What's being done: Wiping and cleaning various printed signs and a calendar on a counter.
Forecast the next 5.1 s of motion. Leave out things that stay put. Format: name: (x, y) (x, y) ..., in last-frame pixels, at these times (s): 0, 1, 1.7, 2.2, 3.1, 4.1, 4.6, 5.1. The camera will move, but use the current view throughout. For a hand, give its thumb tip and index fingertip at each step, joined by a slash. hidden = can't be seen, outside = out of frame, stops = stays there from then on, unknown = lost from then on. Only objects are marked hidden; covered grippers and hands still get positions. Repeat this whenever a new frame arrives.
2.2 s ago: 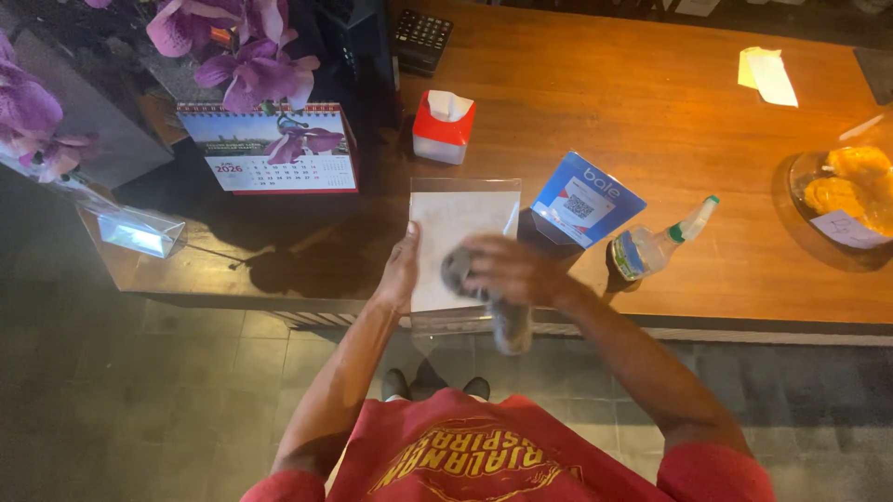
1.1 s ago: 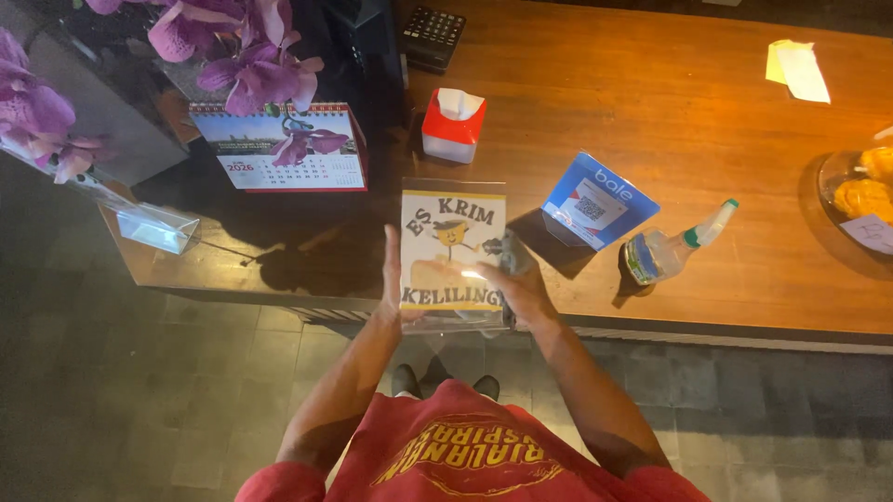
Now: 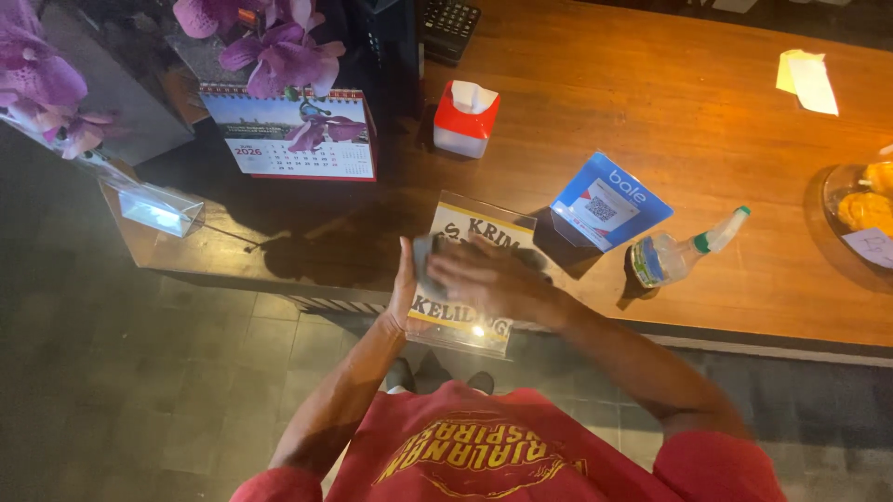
Es Krim Keliling acrylic sign: (472, 272) (463, 265) (457, 247) (463, 244) (412, 244) (423, 220) (427, 220) (498, 219)
gray cleaning cloth: (449, 265) (473, 193) (427, 295) (430, 293) (536, 247) stops
clear spray bottle with green nozzle: (673, 257) (673, 257) (673, 257) (673, 257) (673, 257) (491, 315) (567, 295) (638, 267)
left hand: (404, 238)/(470, 253) (422, 246)/(461, 254) (416, 223)/(461, 238) (417, 222)/(461, 230) (380, 241)/(404, 231) (378, 224)/(417, 210) (377, 213)/(423, 204) (453, 206)/(497, 204)
right hand: (464, 300)/(433, 280) (467, 229)/(466, 196) (447, 323)/(416, 317) (454, 325)/(424, 319) (665, 271)/(723, 274) (469, 295)/(469, 293) (560, 282)/(556, 272) (635, 256)/(661, 243)

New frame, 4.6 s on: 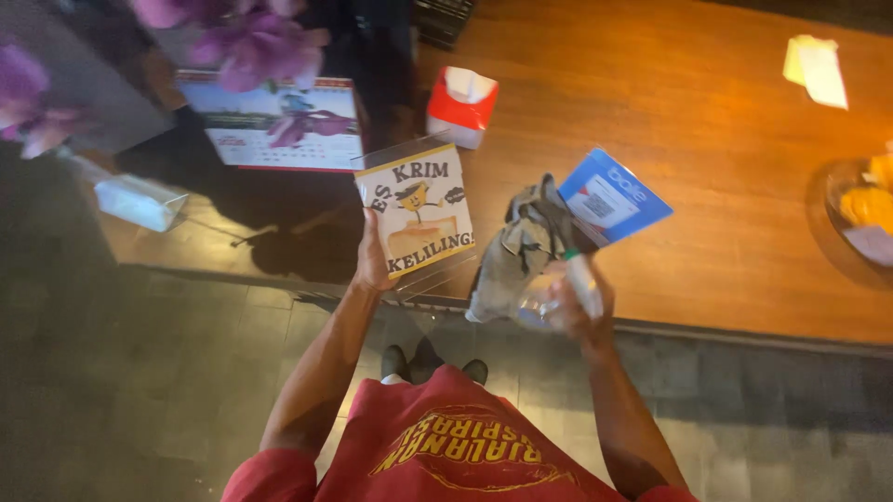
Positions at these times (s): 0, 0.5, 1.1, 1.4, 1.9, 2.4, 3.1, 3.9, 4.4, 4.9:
Es Krim Keliling acrylic sign: (417, 216) (491, 217) (472, 223) (443, 223) (448, 248) (436, 246) (435, 252) (429, 265) (418, 252) (418, 242)
gray cleaning cloth: (523, 248) (523, 248) (523, 248) (528, 237) (477, 215) (465, 235) (438, 225) (450, 234) (444, 225) (420, 271)
clear spray bottle with green nozzle: (561, 297) (632, 267) stops
left hand: (365, 210)/(414, 200) (444, 204)/(490, 200) (427, 213)/(468, 208) (403, 217)/(442, 210) (404, 221)/(458, 229) (389, 219)/(444, 221) (386, 218)/(442, 227) (377, 240)/(429, 237) (361, 226)/(419, 225) (371, 225)/(419, 225)
right hand: (553, 283)/(550, 273) (631, 256)/(659, 242) (573, 304)/(597, 294) (490, 273)/(512, 239) (462, 248)/(464, 211) (484, 272)/(465, 225) (454, 255)/(426, 215) (448, 235)/(440, 196) (453, 243)/(431, 214) (441, 311)/(431, 312)

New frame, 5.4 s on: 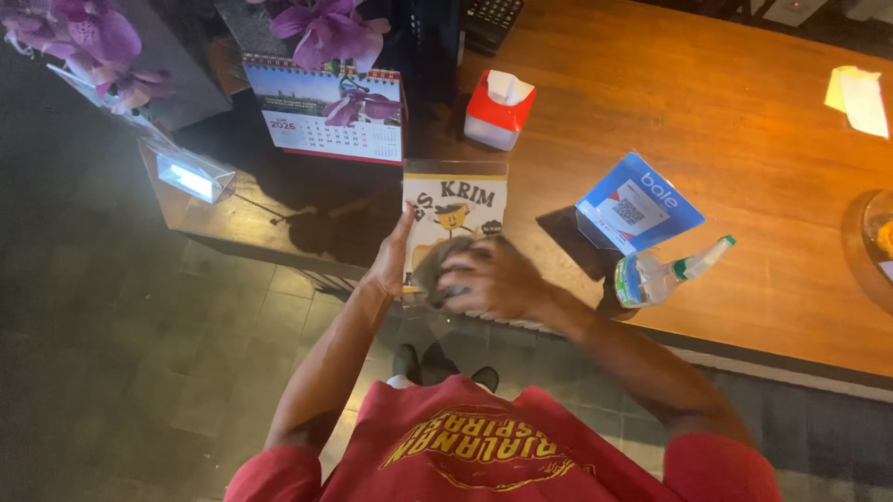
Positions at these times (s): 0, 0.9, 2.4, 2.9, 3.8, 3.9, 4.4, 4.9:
Es Krim Keliling acrylic sign: (452, 234) (428, 229) (421, 257) (415, 234) (358, 234) (359, 234) (368, 245) (360, 214)
gray cleaning cloth: (446, 268) (446, 198) (407, 205) (384, 265) (401, 231) (377, 225) (278, 212) (314, 228)
left hand: (405, 204)/(450, 212) (384, 207)/(441, 202) (373, 236)/(427, 228) (359, 217)/(417, 222) (304, 204)/(359, 204) (305, 204)/(360, 207) (299, 214)/(362, 214) (308, 199)/(360, 198)
right hand: (469, 297)/(450, 308) (455, 215)/(451, 164) (439, 226)/(428, 183) (437, 309)/(403, 305) (457, 251)/(446, 255) (440, 251)/(427, 245) (341, 266)/(308, 241) (380, 276)/(351, 261)

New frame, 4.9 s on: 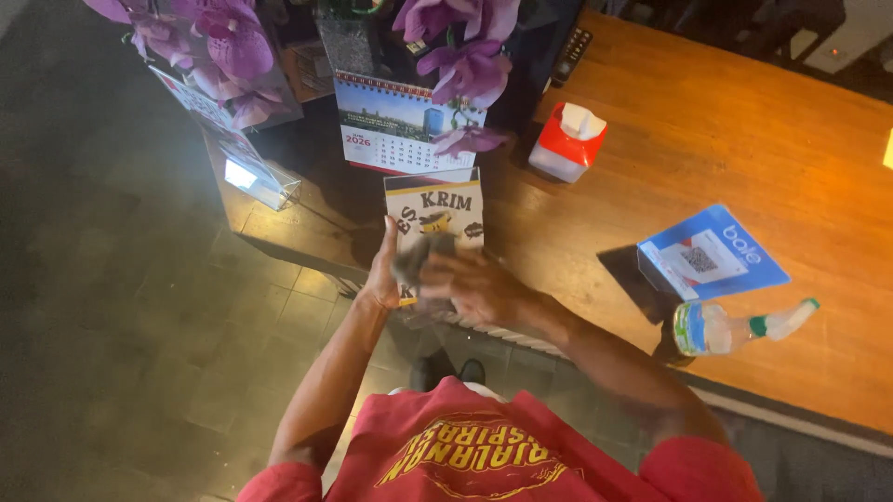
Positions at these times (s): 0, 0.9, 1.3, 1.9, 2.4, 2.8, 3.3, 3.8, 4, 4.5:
Es Krim Keliling acrylic sign: (435, 237) (443, 245) (438, 247) (367, 223) (320, 240) (361, 202) (346, 181) stops
gray cleaning cloth: (423, 259) (482, 244) (405, 231) (341, 268) (427, 282) (344, 250) stops
left hand: (388, 220)/(434, 221) (397, 230)/(441, 221) (385, 232)/(427, 227) (318, 211)/(373, 211) (268, 220)/(298, 221) (323, 193)/(333, 193) (309, 182)/(303, 161) (326, 203)/(312, 187) (323, 198)/(311, 187) (320, 196)/(312, 192)
right hand: (451, 302)/(427, 286) (489, 285)/(466, 282) (420, 266)/(398, 257) (398, 295)/(379, 300) (450, 263)/(442, 254) (389, 228)/(391, 221) (379, 202)/(387, 202) stops

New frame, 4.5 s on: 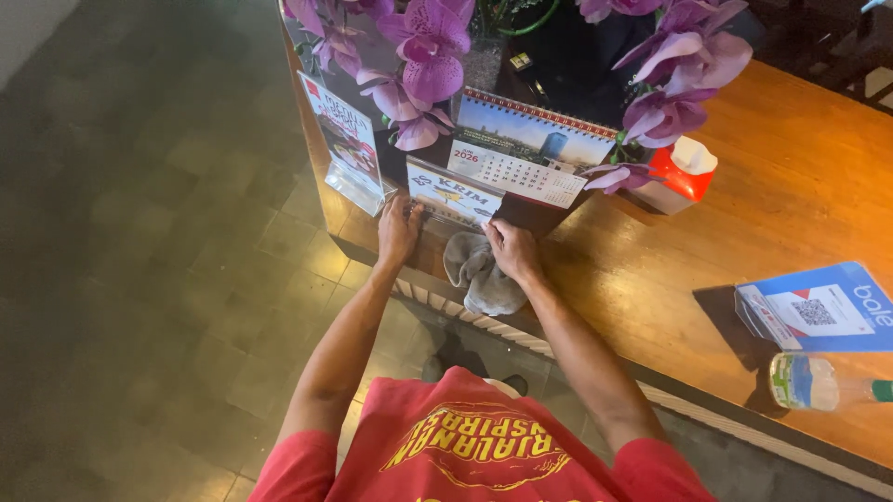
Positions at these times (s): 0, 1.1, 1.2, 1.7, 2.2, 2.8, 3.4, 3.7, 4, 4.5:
gray cleaning cloth: (483, 273) (653, 316) (692, 328) (803, 386) (812, 405) (803, 375) (885, 361) outside (810, 327) (883, 312)
blue bale QR code sign: (818, 310) (818, 310) (818, 310) (812, 307) (743, 254) (634, 263) (650, 285) (684, 294) (655, 279) (664, 304)
left hand: (420, 205)/(410, 200) (589, 282)/(583, 275) (643, 291)/(642, 282) (822, 290)/(825, 253) (742, 231)/(739, 222) (682, 259)/(707, 272) (632, 252)/(670, 262) (657, 256)/(710, 269) (619, 258)/(661, 268) (631, 269)/(674, 284)
right hand: (484, 224)/(486, 224) (655, 289)/(645, 290) (696, 306)/(677, 309) (700, 378)/(713, 347) (731, 390)/(736, 369) (744, 350)/(736, 329) (780, 325)/(791, 304) (797, 304)/(825, 271) (673, 352)/(665, 319) (691, 307)/(701, 283)

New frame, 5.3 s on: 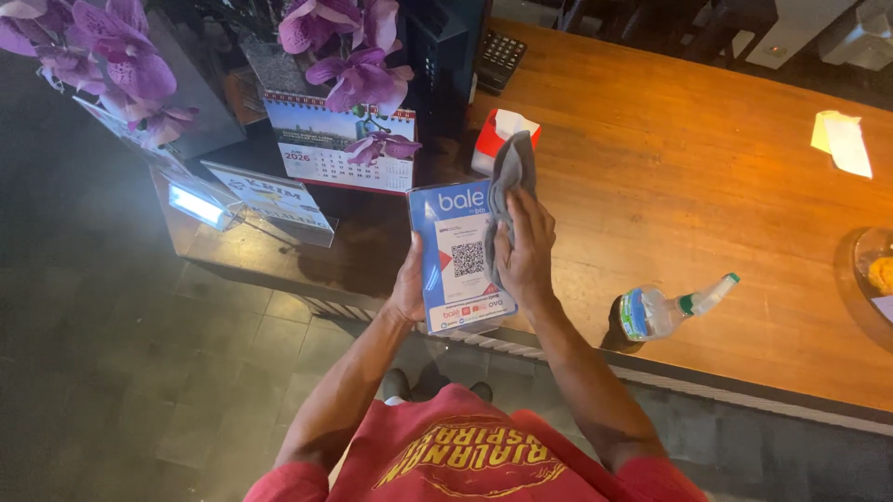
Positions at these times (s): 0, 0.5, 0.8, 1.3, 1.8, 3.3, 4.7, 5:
gray cleaning cloth: (511, 188) (431, 290) (437, 286) (464, 280) (454, 285) (389, 268) (441, 233) (450, 287)
blue bale QR code sign: (463, 255) (454, 241) (466, 241) (451, 232) (455, 230) (443, 248) (464, 249) (463, 243)
left hand: (412, 231)/(470, 229) (395, 212)/(461, 221) (426, 214)/(463, 222) (411, 208)/(432, 201) (418, 204)/(430, 189) (386, 233)/(422, 237) (412, 223)/(452, 216) (424, 218)/(470, 227)
right hand: (499, 226)/(507, 194) (470, 319)/(446, 314) (455, 316)/(423, 312) (493, 300)/(473, 293) (462, 316)/(457, 297) (430, 321)/(401, 302) (460, 270)/(443, 239) (495, 310)/(475, 305)

